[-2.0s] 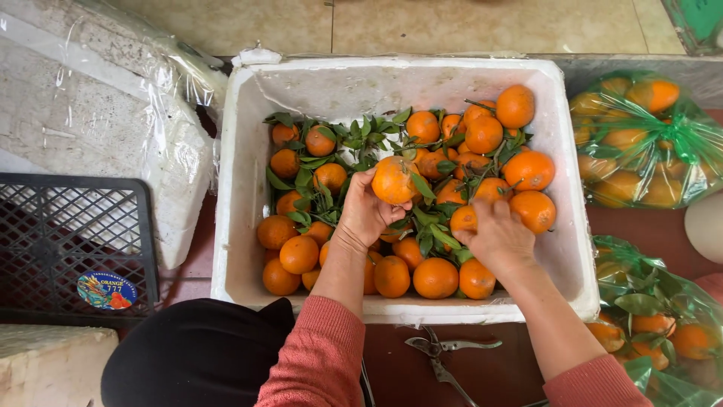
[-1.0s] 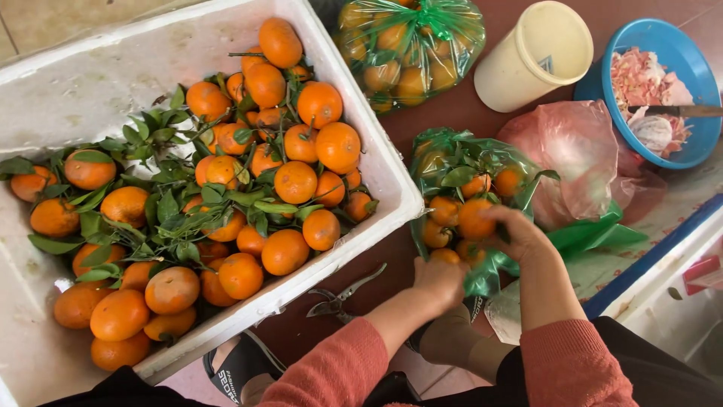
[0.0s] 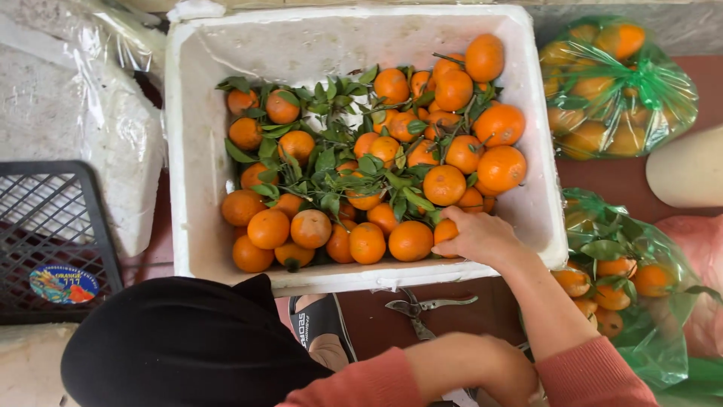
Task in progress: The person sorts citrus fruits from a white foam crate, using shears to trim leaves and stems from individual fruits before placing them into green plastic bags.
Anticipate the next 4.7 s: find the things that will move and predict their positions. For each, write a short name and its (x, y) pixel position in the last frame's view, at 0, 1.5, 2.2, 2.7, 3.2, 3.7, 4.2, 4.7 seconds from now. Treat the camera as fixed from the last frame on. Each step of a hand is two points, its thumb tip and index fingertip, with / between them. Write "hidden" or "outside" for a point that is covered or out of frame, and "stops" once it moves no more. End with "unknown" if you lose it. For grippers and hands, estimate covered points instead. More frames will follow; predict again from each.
bunch of leafy oranges: hidden hidden hidden hidden hidden (398, 216) (385, 221) (384, 223)
orange with a small leaf: (444, 184) (474, 177) outside (646, 322) (651, 319) stops
large orange: (500, 168) (500, 168) (500, 168) (500, 168) (500, 168) (500, 168) (493, 227) (503, 214)
left hand: (495, 362)/(476, 310) (415, 255)/(406, 223) (419, 259)/(404, 222) (419, 252)/(404, 216) (418, 252)/(409, 221) (413, 240)/(404, 211) (382, 211)/(386, 204) (375, 209)/(381, 213)
right hand: (439, 249)/(444, 219) (506, 167)/(484, 168) outside (660, 313)/(658, 321) (666, 312)/(682, 316) (514, 193)/(531, 161) (477, 234)/(492, 207) (404, 260)/(417, 225)

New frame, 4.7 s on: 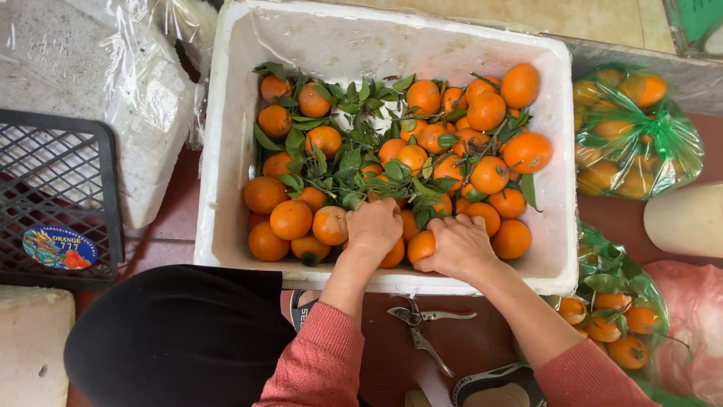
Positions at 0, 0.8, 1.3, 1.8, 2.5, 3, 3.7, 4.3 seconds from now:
metal pruning shears: (416, 321) (416, 321) (416, 321) (416, 321) (550, 299) (551, 274) (702, 334) (704, 403)
bunch of leafy oranges: (401, 228) (439, 196) (401, 197) (404, 194) (462, 203) (474, 218) (634, 263) (678, 346)
left hand: (393, 213)/(397, 218) (423, 178)/(411, 163) (379, 164)/(391, 169) (394, 158)/(389, 161) (451, 160)/(460, 162) (479, 181)/(464, 171) (654, 219)/(641, 225) (714, 330)/(673, 318)
right hand: (418, 267)/(431, 234) (435, 245)/(459, 196) (536, 298)/(533, 296) (430, 354)/(441, 305) (540, 341)/(532, 298) (565, 306)/(552, 266) (697, 374)/(681, 315) outside/(696, 397)

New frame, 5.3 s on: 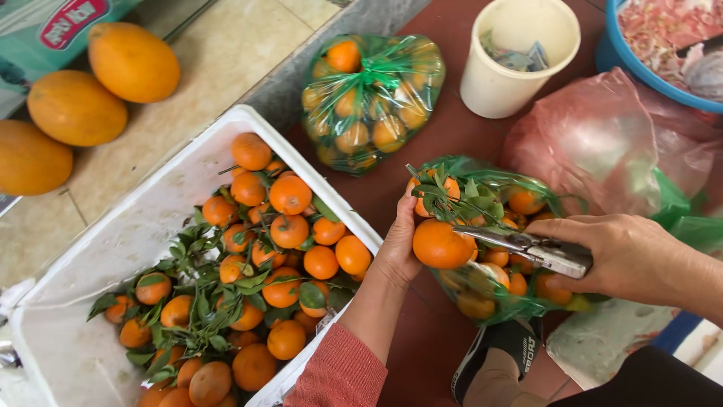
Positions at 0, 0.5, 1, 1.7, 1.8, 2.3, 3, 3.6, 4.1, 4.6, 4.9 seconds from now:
metal pruning shears: (525, 245) (469, 233) (451, 233) (410, 237) (410, 236) (412, 239) (401, 243) (400, 242) (389, 241) (388, 231) (384, 233)
bunch of leafy oranges: (443, 218) (396, 233) (356, 241) (333, 239) (332, 239) (327, 236) (334, 235) (331, 235) (337, 248) (337, 258) (333, 260)
left hand: (417, 193)/(434, 185) (363, 203)/(387, 200) (324, 216)/(345, 210) (300, 226)/(315, 211) (299, 226)/(314, 212) (296, 225)/(307, 213) (310, 227)/(307, 212) (305, 230)/(302, 210) (294, 232)/(318, 219) (317, 240)/(319, 235) (324, 242)/(314, 236)
right hand: (553, 284)/(529, 228) (491, 269)/(475, 213) (469, 273)/(458, 216) (436, 266)/(425, 211) (439, 271)/(427, 212) (433, 283)/(425, 221) (410, 284)/(415, 230) (411, 283)/(412, 227) (413, 282)/(403, 221) (411, 270)/(403, 208) (403, 272)/(395, 211)

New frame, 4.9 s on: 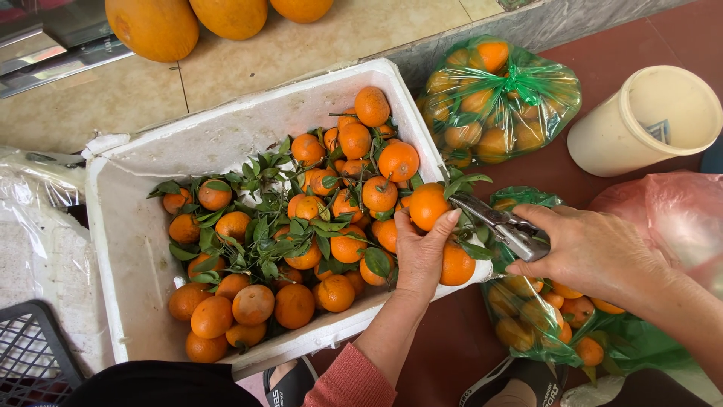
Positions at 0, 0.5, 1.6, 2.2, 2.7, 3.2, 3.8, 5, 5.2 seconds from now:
metal pruning shears: (504, 227) (478, 228) (504, 248) (486, 253) (486, 235) (481, 249) (479, 252) (480, 264) (486, 233)
bunch of leafy oranges: (444, 232) (424, 240) (418, 248) (402, 247) (385, 252) (391, 256) (382, 259) (375, 251) (361, 247)
left hand: (452, 212)/(427, 203) (427, 221)/(410, 201) (429, 237)/(415, 202) (415, 237)/(404, 203) (389, 240)/(390, 213) (406, 247)/(406, 213) (396, 248)/(398, 221) (392, 249)/(403, 216) (366, 235)/(377, 215)
right hand: (511, 270)/(517, 212) (489, 264)/(492, 214) (528, 295)/(514, 246) (505, 289)/(502, 247) (511, 282)/(502, 219) (509, 291)/(495, 233) (502, 286)/(495, 244) (503, 301)/(488, 256) (496, 281)/(491, 229)

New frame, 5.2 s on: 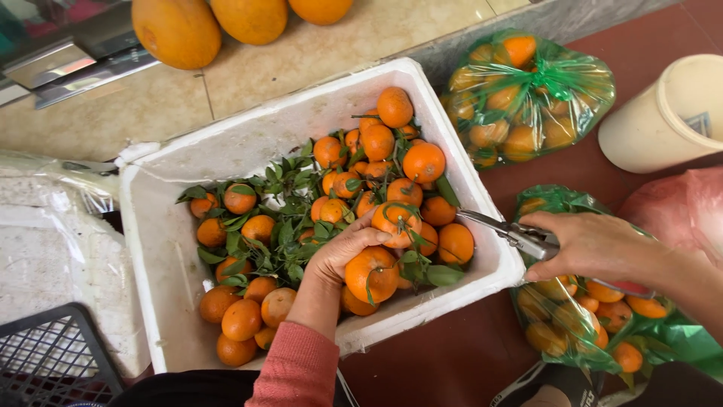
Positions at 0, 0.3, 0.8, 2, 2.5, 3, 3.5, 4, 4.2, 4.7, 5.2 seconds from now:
metal pruning shears: (514, 233) (495, 257) (464, 258) (470, 247) stops
open green plastic bag of oranges: (576, 285) (576, 285) (576, 285) (576, 285) (576, 285) (576, 285) (576, 285) (576, 285) (576, 285) (576, 285) (596, 277)
bunch of leafy oranges: (385, 249) (384, 238) (386, 217) (634, 270) (586, 290) (581, 290) (611, 307) (602, 300) (606, 301) (611, 292) (610, 291)
small orange: (627, 356) (627, 356) (627, 356) (627, 356) (627, 356) (627, 356) (655, 346) (684, 335) (658, 276) (665, 279) (665, 279)
left hand: (391, 237)/(401, 216) (376, 220)/(403, 218) (363, 189)/(389, 192) (645, 251)/(607, 237) (602, 275)/(571, 264) (585, 264)/(559, 259) (612, 290)/(600, 294) (597, 282)/(599, 296) (599, 282)/(600, 295) (619, 276)/(595, 272) (615, 276)/(594, 274)
right hand: (525, 282)/(518, 229) (496, 297)/(507, 245) (480, 292)/(473, 245) (674, 312)/(665, 283) (613, 313)/(618, 302) (645, 330)/(636, 303) (596, 338)/(602, 335) (667, 334)/(679, 344) (657, 279)/(653, 283) (712, 319)/(715, 321) outside

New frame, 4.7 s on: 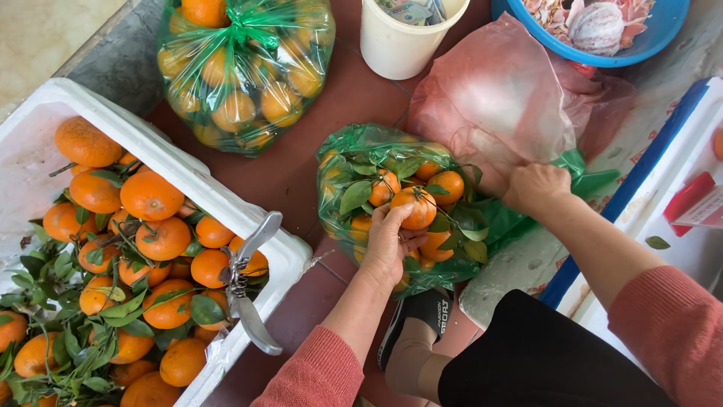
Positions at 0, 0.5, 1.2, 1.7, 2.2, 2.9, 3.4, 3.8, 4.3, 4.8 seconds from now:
open green plastic bag of oranges: (401, 206) (406, 207) (401, 204) (408, 211) (410, 214) (418, 212) (421, 212) (420, 219) (419, 213) (410, 214)
bunch of leafy oranges: (418, 217) (413, 220) (407, 216) (406, 216) (412, 230) (419, 231) stops
left hand: (410, 204)/(399, 206) (401, 210)/(395, 211) (395, 208)/(387, 209) (404, 204)/(386, 201) (403, 193)/(390, 187) (318, 174)/(322, 144) (346, 140)/(345, 126) (405, 142)/(401, 141) (384, 151)/(376, 139) (375, 120)/(386, 114)
right hand: (512, 186)/(518, 183) (577, 170)/(579, 167) (478, 239)/(484, 229) (504, 223)/(507, 223) (521, 222)/(528, 219) (515, 224)/(521, 224) (522, 228)/(521, 229) (510, 230)/(506, 234) (507, 223)/(501, 225) (364, 211)/(375, 170)

